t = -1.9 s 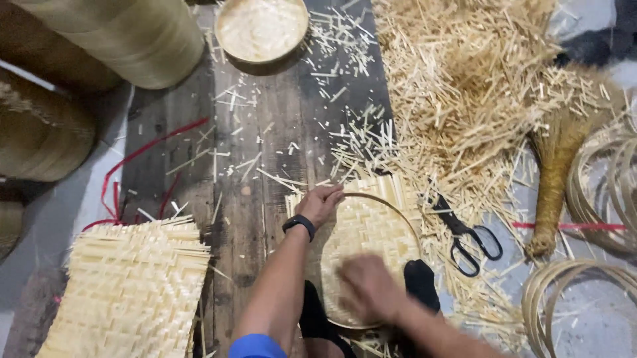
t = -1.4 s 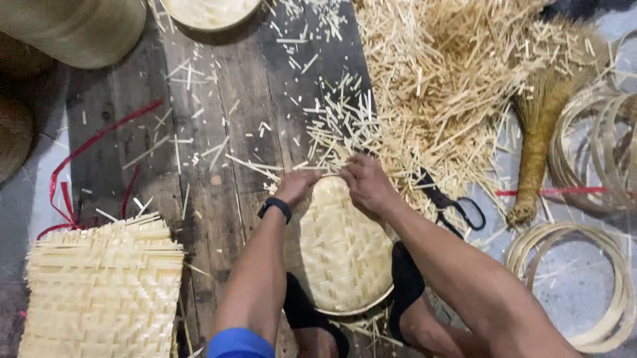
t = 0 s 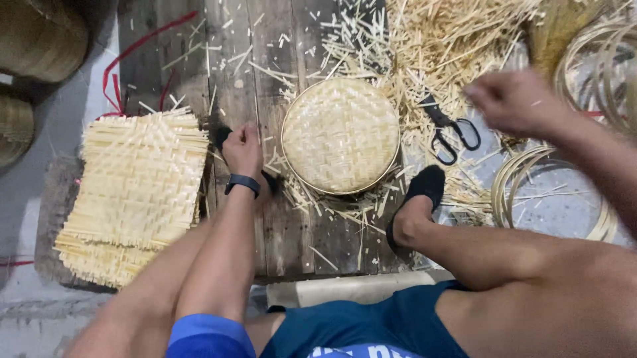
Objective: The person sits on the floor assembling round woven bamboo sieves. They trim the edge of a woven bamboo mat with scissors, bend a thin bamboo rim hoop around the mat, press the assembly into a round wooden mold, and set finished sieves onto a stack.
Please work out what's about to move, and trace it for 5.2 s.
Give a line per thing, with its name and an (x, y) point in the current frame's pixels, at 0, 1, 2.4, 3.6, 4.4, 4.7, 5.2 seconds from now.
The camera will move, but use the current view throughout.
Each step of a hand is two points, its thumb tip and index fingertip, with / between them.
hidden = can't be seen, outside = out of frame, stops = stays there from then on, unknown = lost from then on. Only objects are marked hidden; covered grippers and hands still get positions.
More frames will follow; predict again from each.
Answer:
black scissors: (441, 121) (441, 121) (427, 137) (420, 137) (402, 123) (423, 137) (420, 140)
round woven bamboo sieve: (340, 136) (363, 149) (367, 151) (364, 159) (362, 151) (360, 155) (358, 160)
left hand: (253, 124)/(254, 130) (305, 132)/(298, 135) (402, 152)/(348, 118) (386, 179)/(368, 120) (400, 167)/(366, 122) (393, 177)/(378, 122) (373, 196)/(388, 140)
right hand: (466, 91)/(471, 98) (426, 117)/(423, 115) (445, 152)/(459, 144) (437, 146)/(451, 141) (426, 140)/(441, 126) (439, 144)/(452, 133) (431, 151)/(451, 138)

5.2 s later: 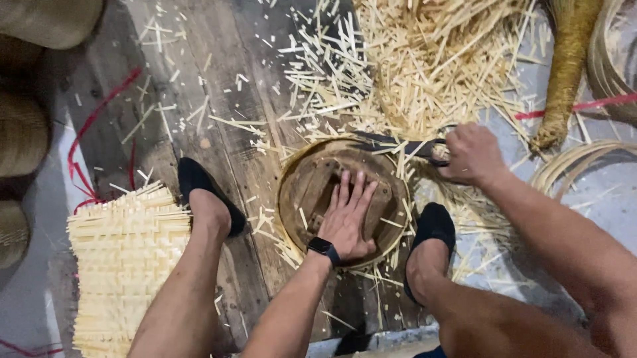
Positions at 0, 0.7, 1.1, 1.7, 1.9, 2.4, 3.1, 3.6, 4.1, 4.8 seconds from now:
black scissors: (418, 149) (392, 142) (388, 146) (400, 143) (413, 148) (407, 146) (390, 142) (389, 140) (388, 143) (444, 121)
round woven bamboo sieve: (343, 202) (337, 196) (338, 196) (339, 199) (341, 202) (338, 202) (341, 202) (340, 200) (339, 204) (349, 214)
left hand: (368, 241)/(372, 178) (384, 204)/(344, 176) (385, 220)/(353, 181) (360, 246)/(359, 196) (351, 251)/(362, 204) (378, 206)/(337, 172) (368, 227)/(354, 174) (353, 238)/(364, 190) (330, 242)/(367, 215) (328, 140)/(321, 150)
right hand: (432, 163)/(456, 144) (423, 156)/(438, 147) (413, 159)/(433, 146) (437, 153)/(448, 148) (433, 161)/(451, 142) (427, 157)/(443, 139) (416, 156)/(430, 142) (423, 158)/(432, 145) (414, 161)/(429, 142) (409, 186)/(418, 185)

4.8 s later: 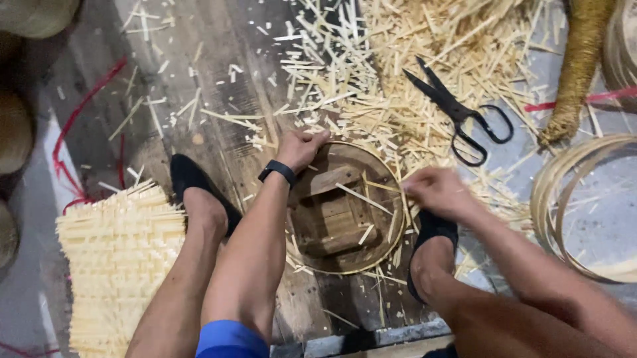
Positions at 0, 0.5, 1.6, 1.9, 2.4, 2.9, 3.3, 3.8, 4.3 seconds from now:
round wooden mold: (344, 207) (343, 207) (345, 167) (342, 162) (337, 148) (442, 169) (482, 181) (382, 165) (367, 154)
round woven bamboo sieve: (344, 207) (343, 207) (345, 167) (342, 162) (301, 161) (323, 194) (207, 5) outside hidden
square woven bamboo mat: (117, 268) (117, 268) (117, 268) (117, 268) (117, 268) (117, 268) (117, 268) (123, 288) (115, 278)
left hand: (324, 131)/(317, 142) (309, 130)/(303, 135) (303, 216)/(303, 218) (330, 226)/(326, 231) (317, 240)/(278, 210) (302, 251)/(314, 246) (261, 132)/(262, 127) (176, 253)/(147, 240) (156, 280)/(151, 273)
right hand: (407, 181)/(416, 180) (418, 169)/(418, 179) (409, 185)/(411, 179) (407, 188)/(414, 184) (336, 188)/(337, 164) (528, 157)/(474, 138) (587, 173)/(538, 148) (421, 162)/(420, 139) (419, 179)/(409, 189)

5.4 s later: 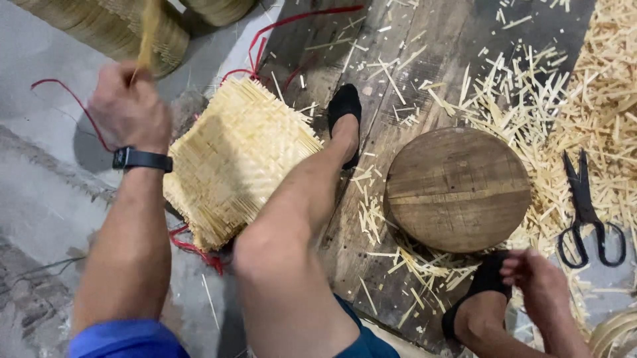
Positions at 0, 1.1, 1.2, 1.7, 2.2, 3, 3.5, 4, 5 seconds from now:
square woven bamboo mat: (149, 35) (452, 198) (461, 195) (458, 195) (423, 192) (453, 199) stops
thin bamboo rim hoop: hidden hidden hidden hidden hidden outside (542, 219) (503, 226) (455, 196)
left hand: (147, 74)/(149, 71) (385, 189)/(373, 185) (407, 204)/(406, 205) (389, 181)/(378, 171) (372, 183)/(359, 178) (561, 207)/(585, 162) (422, 125)/(427, 149) (417, 127)/(410, 147) (382, 175)/(380, 166)
right hand: (533, 248)/(511, 254) (446, 233)/(459, 205) (443, 234)/(454, 203) (445, 228)/(457, 198) (605, 318)/outside outside outside outside/(633, 209) (530, 221)/(546, 207)

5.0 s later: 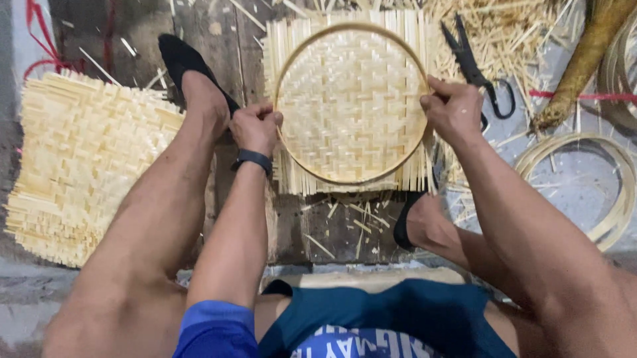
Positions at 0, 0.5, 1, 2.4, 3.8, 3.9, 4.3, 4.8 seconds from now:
round wooden mold: hidden hidden hidden hidden hidden hidden (360, 61) (354, 130)
square woven bamboo mat: (350, 103) (350, 103) (350, 103) (355, 102) (353, 110) (353, 110) (366, 81) (357, 131)
thin bamboo rim hoop: (352, 103) (350, 103) (352, 99) (355, 95) (353, 110) (353, 110) (366, 86) hidden
left hand: (276, 114)/(269, 105) (279, 114)/(278, 107) (280, 110)/(276, 100) (344, 18)/(339, 40) (247, 86)/(243, 91) (254, 99)/(264, 105) (215, 80)/(240, 81) (296, 115)/(276, 107)
right hand: (424, 95)/(432, 76) (422, 96)/(431, 85) (427, 94)/(434, 87) (364, 20)/(365, 28) (481, 72)/(482, 74) (435, 91)/(431, 105) (473, 79)/(434, 79) (424, 114)/(431, 109)

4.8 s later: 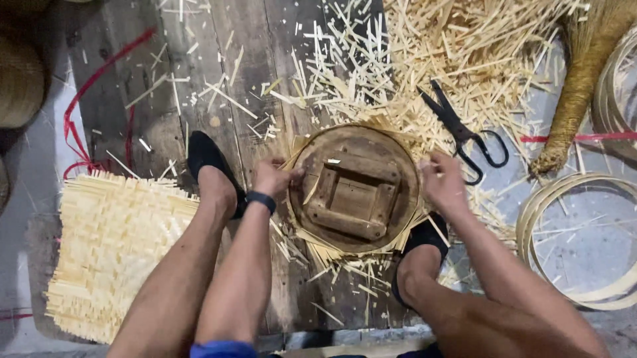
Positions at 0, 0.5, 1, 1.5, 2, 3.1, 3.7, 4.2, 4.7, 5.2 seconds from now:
black scissors: (459, 131) (463, 153) (436, 184) (428, 166) (414, 149) (429, 161) (435, 154) (430, 156) (428, 156) (423, 159)
round wooden mold: (354, 189) (354, 194) (355, 192) (356, 195) (358, 190) (353, 189) (355, 193) (354, 197) (350, 197) (349, 202)
left hand: (302, 175)/(285, 167) (305, 160)/(288, 144) (347, 141)/(335, 128) (404, 194)/(335, 155) (398, 212)/(358, 149) (394, 198)/(350, 159) (389, 220)/(365, 163) (379, 238)/(380, 175) (391, 204)/(344, 175) (389, 224)/(354, 183)
right hand: (426, 164)/(434, 157) (463, 181)/(477, 165) (432, 203)/(460, 203) (429, 186)/(464, 178) (436, 173)/(454, 158) (442, 181)/(456, 181) (453, 172)/(465, 164) (444, 166)/(460, 161) (437, 176)/(463, 163) (432, 171)/(456, 164)

